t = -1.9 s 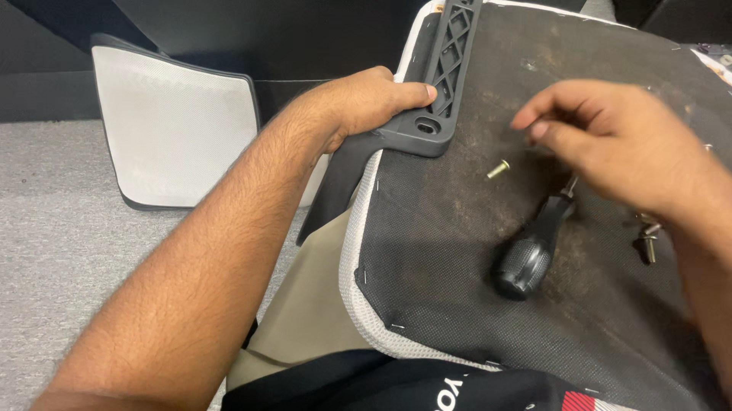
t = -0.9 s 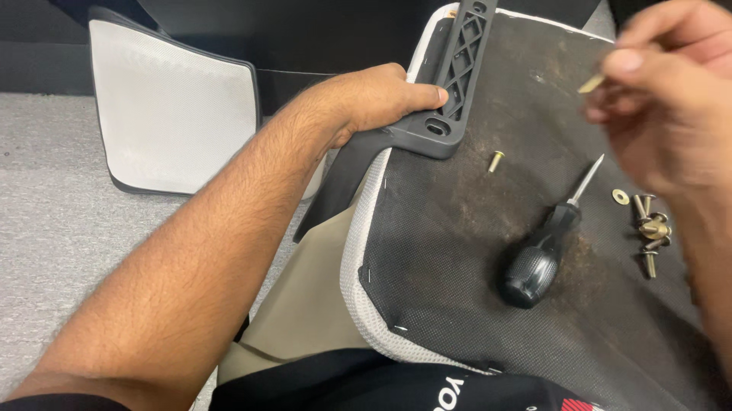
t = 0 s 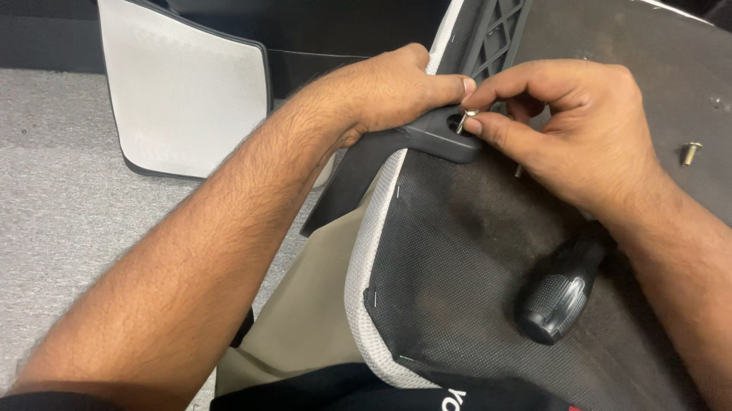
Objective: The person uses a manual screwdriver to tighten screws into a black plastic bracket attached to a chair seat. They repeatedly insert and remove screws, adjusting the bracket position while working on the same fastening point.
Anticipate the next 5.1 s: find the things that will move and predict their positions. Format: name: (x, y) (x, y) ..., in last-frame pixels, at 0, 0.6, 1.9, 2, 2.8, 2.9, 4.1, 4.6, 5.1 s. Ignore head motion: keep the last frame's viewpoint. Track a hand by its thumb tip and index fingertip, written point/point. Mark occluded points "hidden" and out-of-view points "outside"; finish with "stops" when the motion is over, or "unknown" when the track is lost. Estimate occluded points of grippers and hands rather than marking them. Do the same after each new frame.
black plastic armrest bracket: (448, 137) (448, 132) (433, 128) (435, 127) (434, 124) (435, 125) (461, 123) stops
black-handled screwdriver: (579, 265) (579, 265) (579, 265) (579, 265) (579, 265) (579, 265) (586, 237) outside outside
brass-colored screw: (464, 121) (461, 122) hidden hidden hidden (455, 113) (458, 107) stops
left hand: (464, 85)/(423, 75) (465, 82)/(424, 78) (462, 82)/(438, 96) (462, 85)/(432, 91) (458, 90)/(448, 110) (460, 86)/(445, 105) (462, 79)/(443, 93) (463, 80)/(449, 95) (465, 83)/(450, 98)
right hand: (474, 122)/(477, 102) (470, 128)/(471, 110) (456, 116)/(456, 100) (458, 117)/(464, 103) (449, 123)/(460, 110) (461, 120)/(467, 102) (589, 275)/(551, 226) outside outside

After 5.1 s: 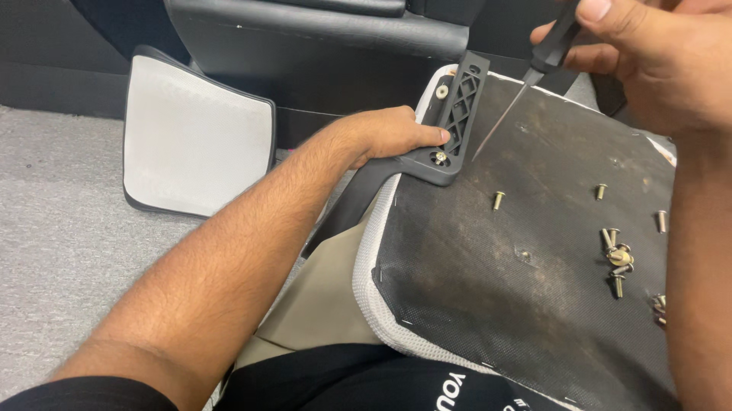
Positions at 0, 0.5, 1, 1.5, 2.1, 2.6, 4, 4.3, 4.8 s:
black-handled screwdriver: (552, 48) (530, 49) (510, 53) (504, 54) (519, 22) (521, 8) (521, 27) (517, 31) (517, 34)
left hand: (445, 139)/(432, 150) (445, 137)/(432, 146) (444, 137)/(429, 147) (445, 138)/(429, 145) (441, 136)/(427, 144) (442, 140)/(425, 143) (435, 150)/(430, 158) stops
right hand: (592, 6)/(569, 9) (567, 9)/(557, 3) (534, 21)/outside (560, 20)/(544, 9) outside outside outside (528, 9)/outside (526, 12)/outside

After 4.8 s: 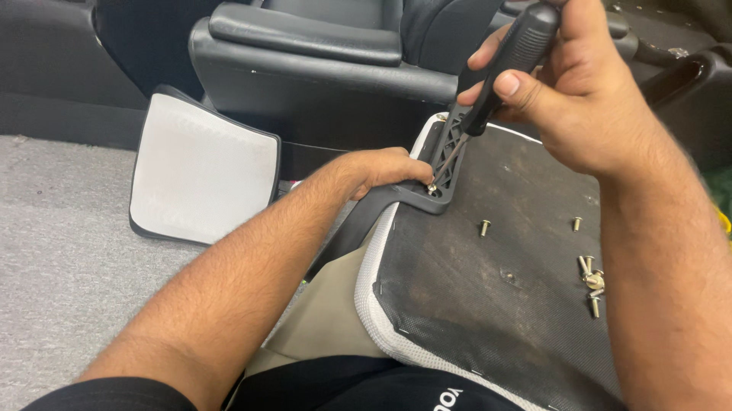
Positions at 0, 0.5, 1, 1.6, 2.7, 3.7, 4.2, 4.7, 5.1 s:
black-handled screwdriver: (491, 96) (482, 95) (470, 108) (497, 85) (496, 86) (561, 98) (477, 167) (493, 153) (488, 158)
brass-colored screw: (431, 188) (433, 186) (431, 186) (430, 186) (433, 183) (440, 186) (443, 191) (453, 187) (448, 194)
left hand: (427, 183)/(423, 189) (427, 182)/(423, 191) (431, 181)/(426, 188) (426, 179)/(429, 191) (422, 177)/(425, 188) (423, 177)/(426, 184) (432, 179)/(427, 189) (435, 184)/(417, 174) (435, 185)/(421, 168)
right hand: (498, 78)/outside (496, 66)/(488, 19) (468, 70)/(471, 27) (513, 37)/(517, 10) (555, 30)/(525, 23) (592, 19)/(574, 34) (449, 198)/(461, 179) (465, 186)/(473, 168) (460, 190)/(471, 173)

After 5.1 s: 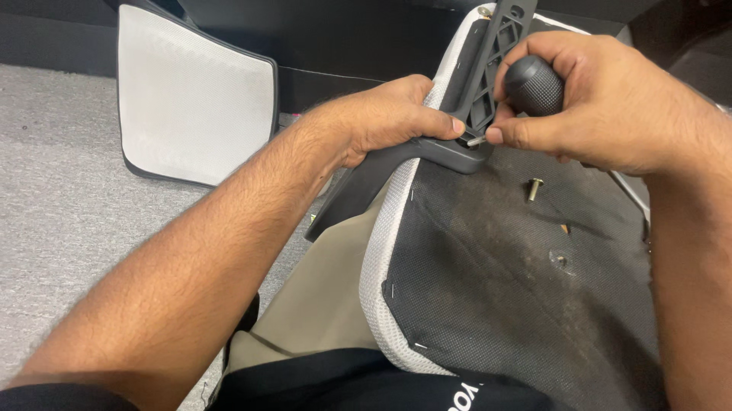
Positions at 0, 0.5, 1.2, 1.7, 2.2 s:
black plastic armrest bracket: (460, 154) (458, 156) (459, 154) (463, 148) (489, 106)
black-handled screwdriver: (538, 89) (516, 94) (492, 96) (572, 157) (560, 173)
brass-colored screw: (477, 140) (471, 145) (464, 139) (468, 137) (473, 125)
left hand: (460, 129)/(443, 106) (464, 129)/(437, 117) (465, 132)/(448, 133) (464, 128)/(443, 79) (464, 123)/(488, 126)
right hand: (494, 136)/(511, 113) (483, 138)/(499, 98) (462, 132)/(481, 100) (526, 102)/(535, 80) (530, 128)/(547, 109)

